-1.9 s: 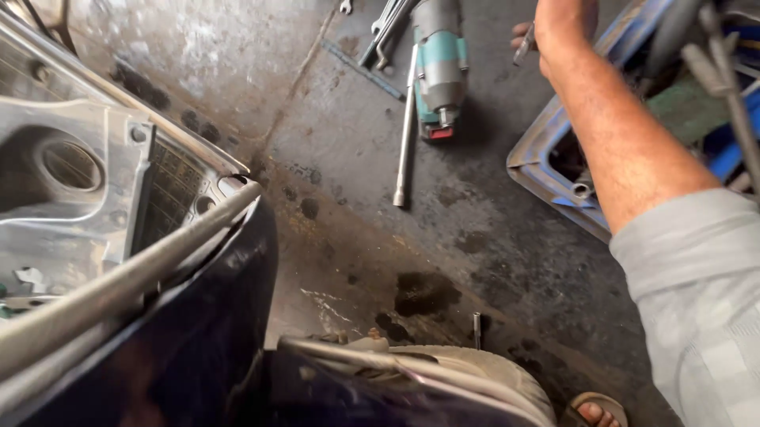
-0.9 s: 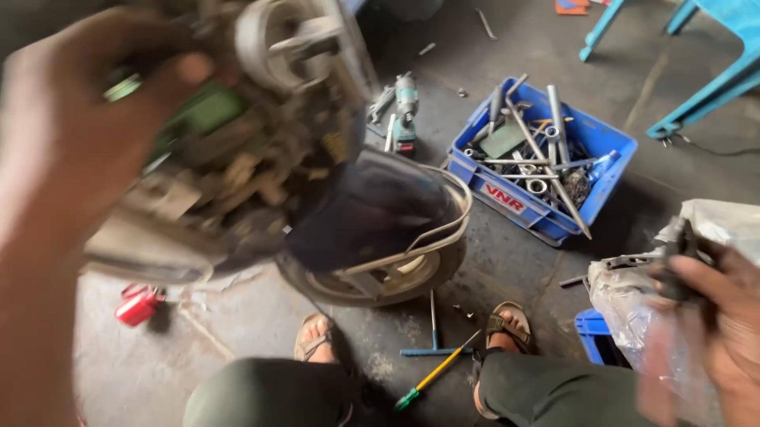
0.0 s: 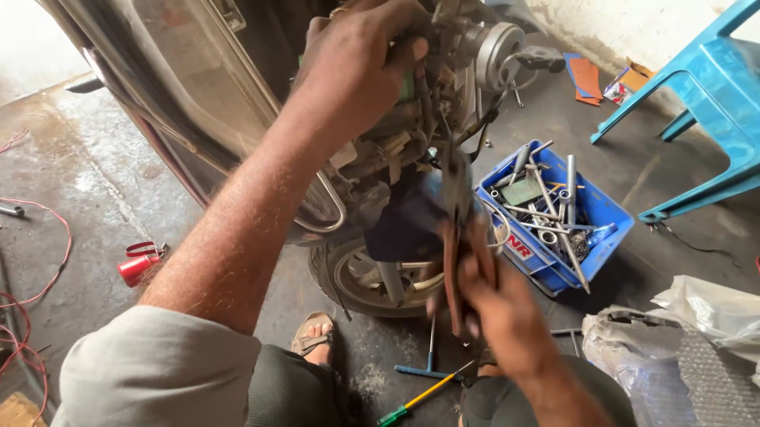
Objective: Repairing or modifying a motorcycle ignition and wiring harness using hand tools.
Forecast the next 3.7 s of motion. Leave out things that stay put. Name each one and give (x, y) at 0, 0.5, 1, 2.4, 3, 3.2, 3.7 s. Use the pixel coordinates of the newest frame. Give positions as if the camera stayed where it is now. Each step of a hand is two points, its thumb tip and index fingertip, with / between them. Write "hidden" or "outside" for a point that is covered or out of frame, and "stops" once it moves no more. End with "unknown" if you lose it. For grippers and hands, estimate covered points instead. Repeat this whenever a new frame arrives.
pliers with reddish-brown handles: (460, 211) (440, 143) (446, 130) (433, 126) stops
left hand: (419, 47)/(423, 30) (427, 59)/(425, 46) (432, 57)/(431, 44) (414, 48)/(415, 29) (412, 51)/(411, 26) (413, 50)/(412, 28) (415, 50)/(413, 33)
right hand: (469, 264)/(441, 242) (452, 195)/(427, 184) (453, 183)/(437, 182) (443, 181)/(425, 178) (444, 176)/(427, 177) (443, 175)/(429, 195) (423, 179)/(423, 207)

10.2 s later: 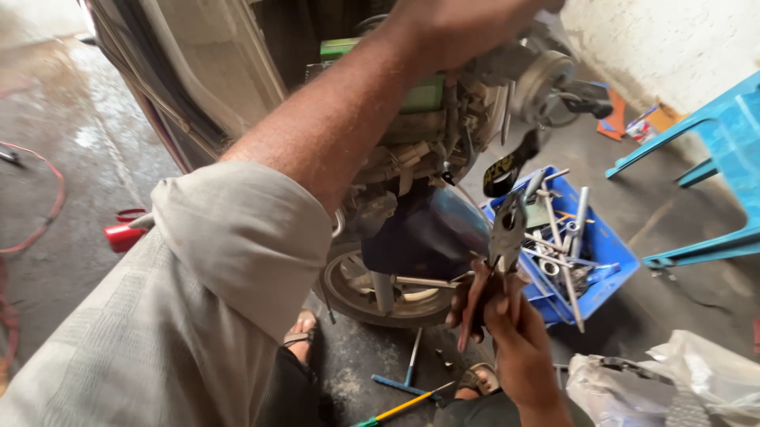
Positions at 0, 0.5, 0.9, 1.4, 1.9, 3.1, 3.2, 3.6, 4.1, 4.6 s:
pliers with reddish-brown handles: (503, 251) (563, 238) (567, 241) (606, 105) (550, 78) (474, 183) (467, 165) (450, 131) (459, 136) (459, 136)
metal ignition lock assembly with key and tag: hidden hidden (511, 44) (499, 31) (474, 13) (434, 11) (428, 14) (407, 12) (421, 10) (431, 9)
right hand: (499, 292)/(471, 263) (547, 276)/(523, 255) (549, 270)/(528, 246) (511, 122)/(584, 84) (512, 60)/(545, 80) (453, 238)/(453, 219) (451, 223)/(450, 205) (430, 176)/(432, 177) (441, 176)/(438, 176) (442, 177)/(431, 190)

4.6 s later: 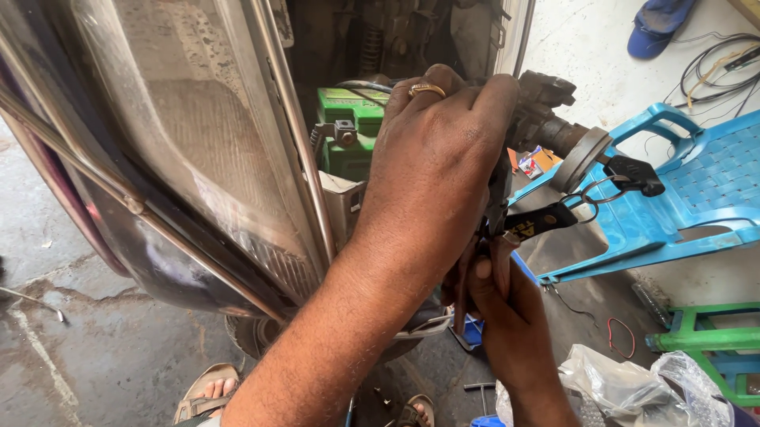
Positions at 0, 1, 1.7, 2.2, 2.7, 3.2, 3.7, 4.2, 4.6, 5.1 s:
pliers with reddish-brown handles: (494, 221) (485, 217) (485, 218) (486, 221) (487, 257) (485, 295) (517, 300) (642, 208) (690, 181) (663, 218)
metal ignition lock assembly with key and tag: (560, 138) (535, 138) (540, 136) (561, 140) (587, 150) (596, 148) (586, 107) (653, 147) (689, 139) (688, 129)
left hand: (471, 129)/(497, 115) (465, 134)/(489, 121) (456, 138)/(490, 113) (457, 139)/(500, 114) (478, 137)/(504, 132) (503, 139)/(522, 116) (516, 112)/(521, 111) (530, 127)/(535, 114) (527, 158)/(528, 140) (525, 149)/(515, 139)
right hand: (481, 262)/(457, 267) (470, 258)/(449, 237) (473, 258)/(456, 243) (475, 257)/(454, 257) (484, 304)/(459, 286) (486, 335)/(465, 319) (514, 343)/(490, 322) (573, 240)/(577, 211) (594, 189)/(605, 175) (581, 184)/(634, 177)

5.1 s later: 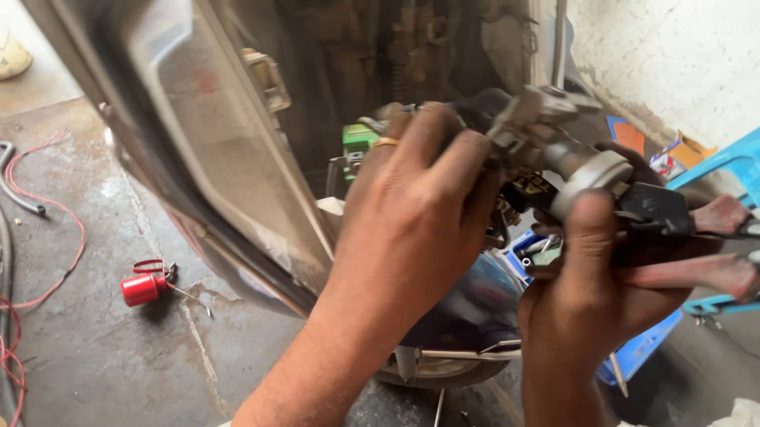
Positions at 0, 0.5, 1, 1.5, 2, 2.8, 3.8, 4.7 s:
pliers with reddish-brown handles: (730, 246) (698, 240) (710, 255) (716, 222) (748, 238) (436, 340) (458, 298) (434, 317)
metal ignition lock assembly with key and tag: (568, 160) (498, 199) (495, 207) (518, 193) (560, 186) (566, 200) stops
left hand: (491, 171)/(473, 162) (468, 165)/(457, 167) (472, 192)/(459, 197) (427, 195)/(440, 162) (442, 211)/(455, 182) (392, 241)/(425, 209) (410, 254)/(437, 221) (407, 257)/(435, 224)
right hand: (592, 203)/(695, 186) (603, 204)/(665, 186) (622, 206)/(640, 174) (608, 199)/(620, 177) (645, 240)/(648, 234) (450, 396)/(404, 375) (476, 350)/(433, 331) (435, 380)/(400, 379)

